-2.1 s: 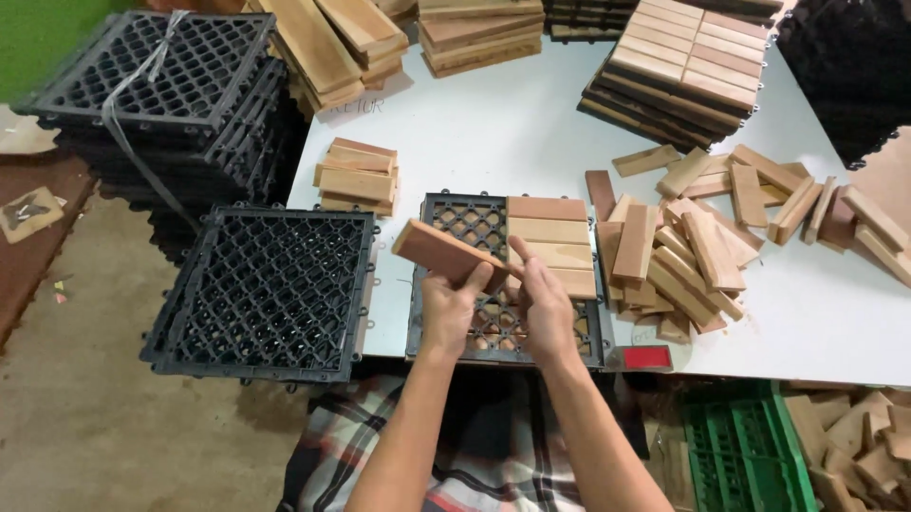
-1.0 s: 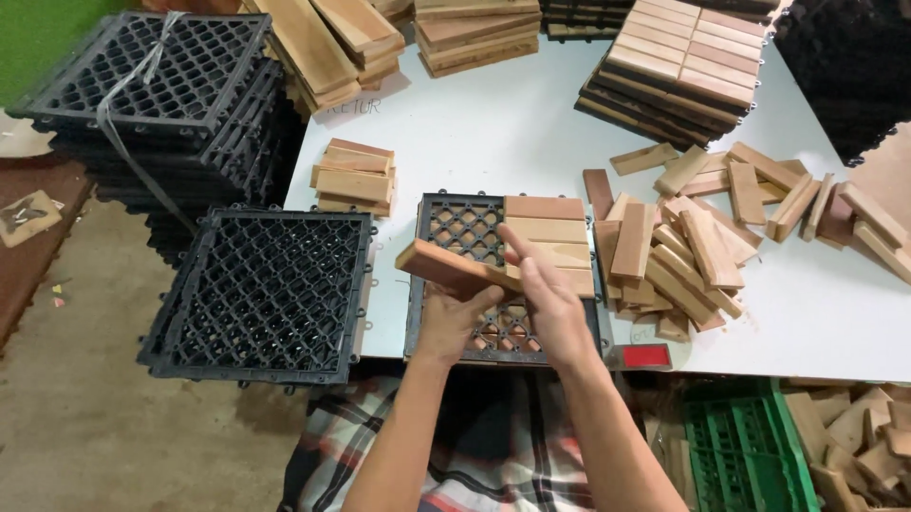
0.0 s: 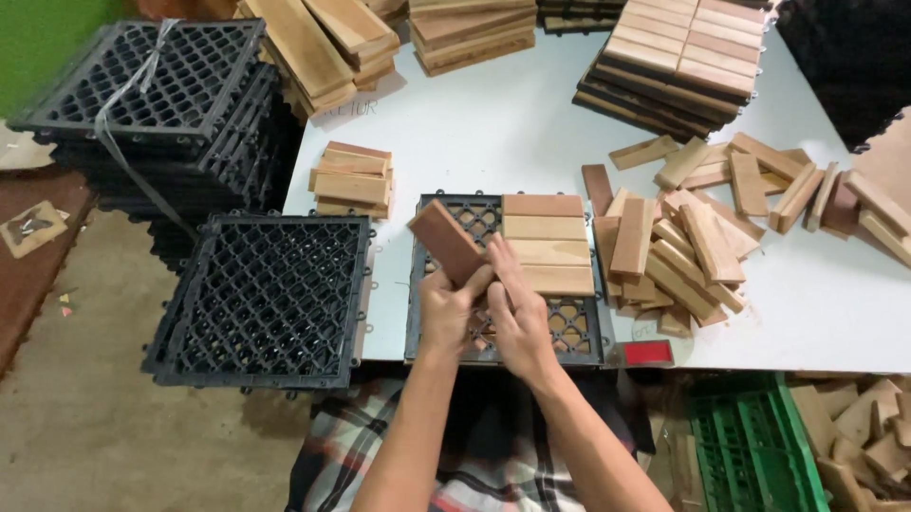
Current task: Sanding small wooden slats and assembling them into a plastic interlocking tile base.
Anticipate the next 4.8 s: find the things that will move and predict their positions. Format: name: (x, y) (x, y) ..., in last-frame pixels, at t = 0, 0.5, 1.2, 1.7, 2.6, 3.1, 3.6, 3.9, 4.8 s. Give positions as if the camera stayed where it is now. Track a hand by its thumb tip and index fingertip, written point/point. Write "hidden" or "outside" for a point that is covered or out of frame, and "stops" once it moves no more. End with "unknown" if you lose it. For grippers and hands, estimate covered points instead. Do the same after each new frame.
reddish-brown wooden slat: (450, 246) (453, 257) (450, 275) (445, 284) (467, 263) (447, 235) (438, 254) (441, 261) (435, 261)
round sandpaper disc: hidden hidden (504, 254) (512, 278) (509, 281) (503, 288) (498, 323) (491, 324) (490, 353)
left hand: (497, 270)/(492, 271) (482, 260)/(485, 261) (496, 281)/(487, 274) (488, 285)/(478, 277) (491, 264)/(492, 265) (491, 254)/(477, 252) (458, 258)/(458, 251) (458, 257)/(462, 258) (462, 265)/(462, 263)
right hand: (494, 286)/(487, 243) (485, 313)/(489, 267) (539, 234)/(510, 222) (532, 255)/(501, 244) (530, 288)/(507, 254) (510, 302)/(493, 273) (508, 342)/(502, 313) (506, 337)/(499, 307) (507, 356)/(497, 327)

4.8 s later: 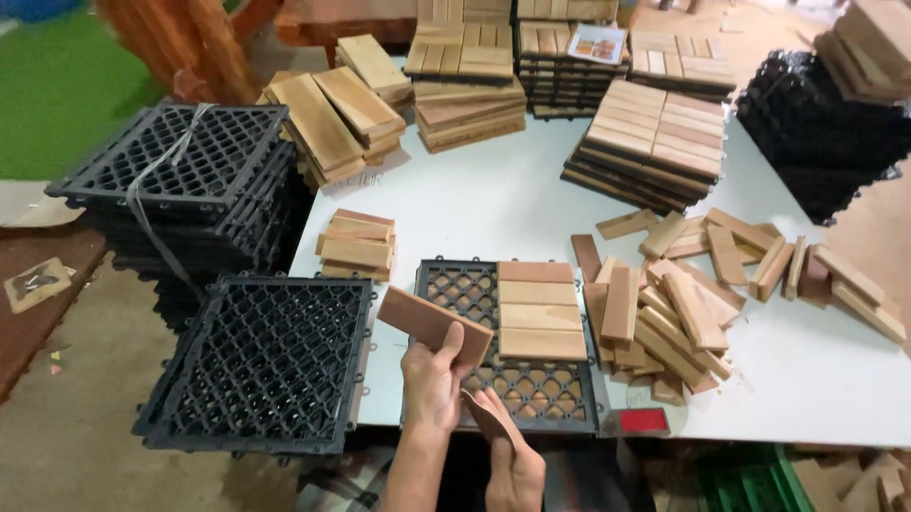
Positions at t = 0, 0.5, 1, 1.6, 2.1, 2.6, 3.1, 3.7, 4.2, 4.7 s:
reddish-brown wooden slat: (434, 326) (476, 325) (458, 330) (511, 366) (526, 343) (532, 353) (527, 351) (518, 361) (514, 359) (455, 363)
round sandpaper disc: (487, 418) (508, 392) (523, 401) (549, 320) (585, 341) (595, 366) (588, 369) (586, 375) (578, 377) (564, 388)
left hand: (460, 330)/(460, 328) (493, 335)/(495, 343) (465, 329)/(478, 335) (515, 384)/(523, 363) (489, 378)/(464, 325) (466, 359)/(473, 328) (478, 377)/(463, 323) (460, 357)/(461, 333) (477, 364)/(471, 344) (450, 337)/(461, 337)
right hand: (503, 421)/(493, 391) (512, 422)/(503, 390) (541, 405)/(527, 393) (575, 329)/(550, 316) (574, 339)/(587, 311) (585, 363)/(592, 339) (575, 359)/(589, 335) (565, 373)/(583, 351) (563, 371)/(574, 348) (588, 387)/(584, 373)

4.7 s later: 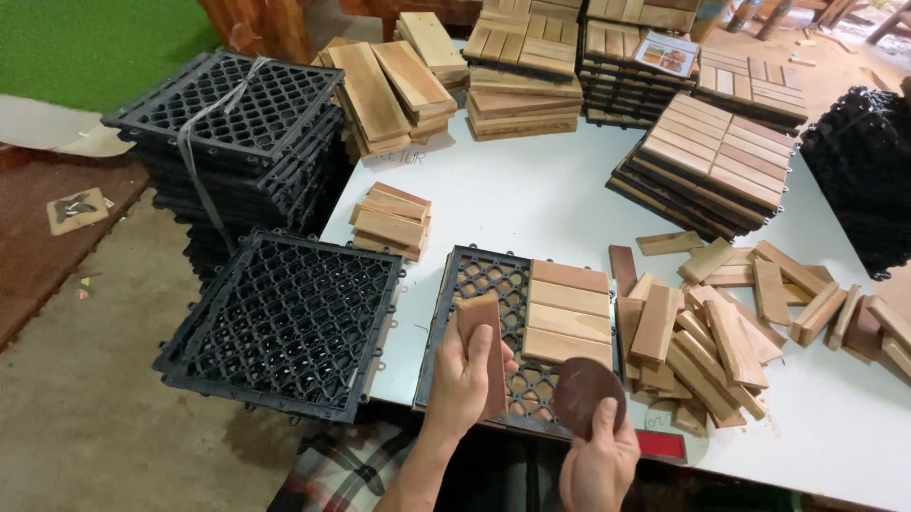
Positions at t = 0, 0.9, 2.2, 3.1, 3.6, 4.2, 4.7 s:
reddish-brown wooden slat: (484, 353) (517, 378) (485, 362) (480, 400) (480, 409) (493, 404) (473, 416)
round sandpaper disc: (588, 397) (540, 341) (563, 352) (528, 392) (549, 389) (512, 370) (520, 386)
left hand: (485, 326)/(494, 327) (521, 397)/(533, 382) (484, 380)/(480, 352) (459, 329)/(517, 354) (485, 340)/(523, 378) (465, 361)/(516, 412) (430, 365)/(511, 402)
right hand: (614, 400)/(610, 386) (556, 330)/(529, 311) (564, 361)/(571, 320) (543, 378)/(525, 352) (566, 383)/(551, 349) (511, 376)/(500, 335) (524, 392)/(516, 353)

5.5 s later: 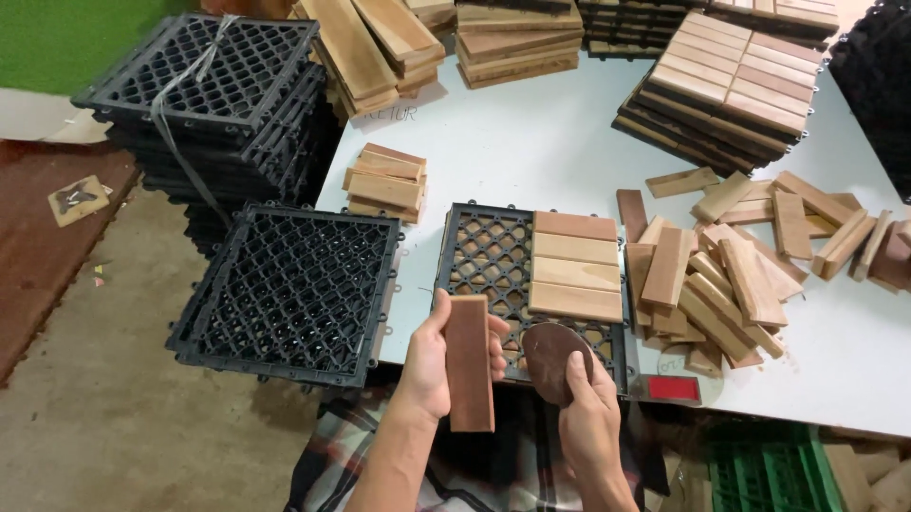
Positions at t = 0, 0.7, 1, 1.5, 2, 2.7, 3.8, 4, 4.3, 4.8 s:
reddish-brown wooden slat: (470, 364) (486, 323) (455, 311) (457, 310) (449, 298) (443, 306) (438, 304) (434, 298) (444, 300) (447, 315)
round sandpaper disc: (557, 363) (529, 371) (533, 362) (535, 364) (499, 361) (507, 331) (532, 354) (485, 358) (486, 365) (549, 343)
left hand: (440, 285)/(500, 327) (481, 297)/(502, 306) (435, 277)/(466, 290) (439, 276)/(465, 285) (437, 278)/(460, 290) (423, 272)/(457, 291) (420, 272)/(452, 289) (428, 273)/(452, 285) (429, 269)/(466, 292) (425, 278)/(457, 284)
right hand: (574, 348)/(552, 332) (525, 381)/(530, 330) (536, 382)/(536, 338) (542, 387)/(537, 351) (499, 385)/(490, 353) (524, 366)/(512, 334) (541, 376)/(533, 341) (506, 380)/(482, 358) (505, 388)/(489, 361) (548, 364)/(554, 330)

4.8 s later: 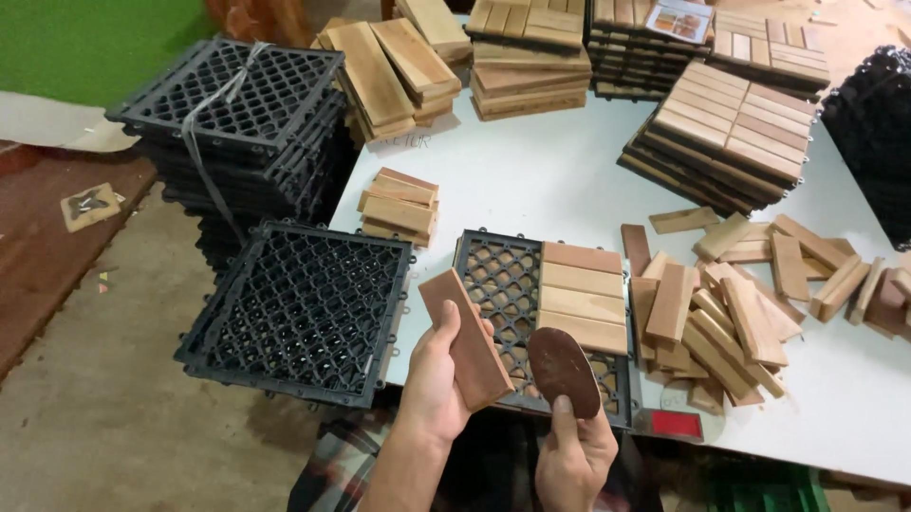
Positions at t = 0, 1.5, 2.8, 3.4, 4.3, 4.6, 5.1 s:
reddish-brown wooden slat: (467, 340) (480, 324) (508, 320) (521, 360) (516, 369) (521, 371) (549, 375)
round sandpaper disc: (564, 373) (536, 354) (589, 364) (582, 338) (558, 356) (554, 357) (607, 367)
left hand: (448, 303)/(477, 310) (484, 292)/(493, 280) (518, 345)/(509, 284) (551, 354)/(541, 346) (546, 358)/(537, 366) (552, 363)/(543, 368) (564, 369)/(565, 374)
right hand: (562, 393)/(568, 360) (559, 362)/(535, 310) (569, 356)/(592, 301) (578, 318)/(570, 283) (541, 316)/(542, 325) (540, 316)/(544, 334) (599, 310)/(601, 335)

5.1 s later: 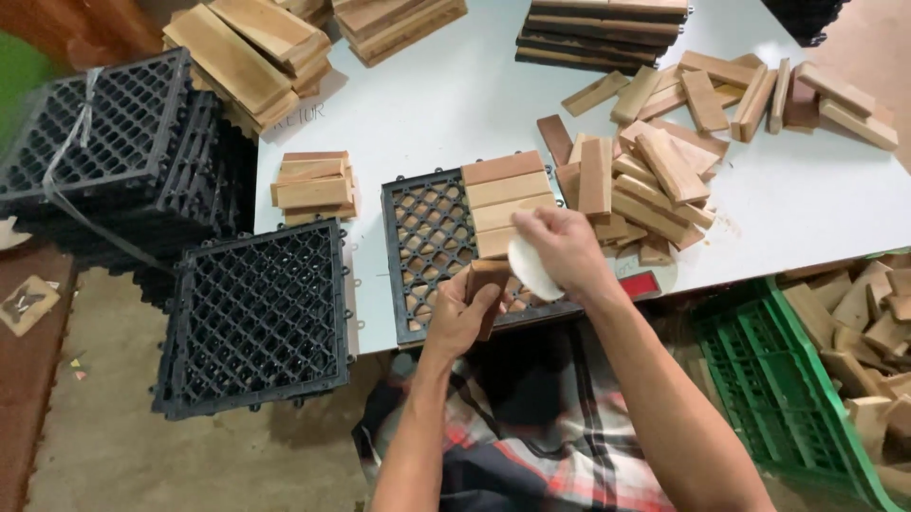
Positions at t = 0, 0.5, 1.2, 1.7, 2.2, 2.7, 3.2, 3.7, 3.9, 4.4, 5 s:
reddish-brown wooden slat: (487, 296) (475, 298) (469, 311) (471, 311) (445, 299) (474, 292) (454, 297) (438, 300) (433, 297) (443, 275) (526, 269)
round sandpaper disc: (532, 267) (534, 247) (525, 238) (494, 267) (501, 268) (492, 264) (480, 285) (510, 245) (483, 256) (447, 269) (447, 269)
left hand: (498, 285)/(502, 289) (483, 277)/(490, 284) (470, 267)/(485, 287) (473, 275)/(487, 291) (456, 274)/(447, 303) (489, 294)/(455, 313) (477, 298)/(445, 315) (437, 263)/(427, 238) (429, 257)/(423, 236) (397, 262)/(388, 255) (506, 289)/(476, 266)
right hand: (507, 218)/(517, 241) (520, 199)/(521, 208) (529, 168)/(517, 205) (492, 202)/(500, 249) (479, 207)/(493, 257) (453, 233)/(478, 245) (425, 246)/(451, 273) (491, 242)/(477, 208) (463, 210)/(470, 207) (465, 314)/(476, 263) (553, 282)/(567, 251)

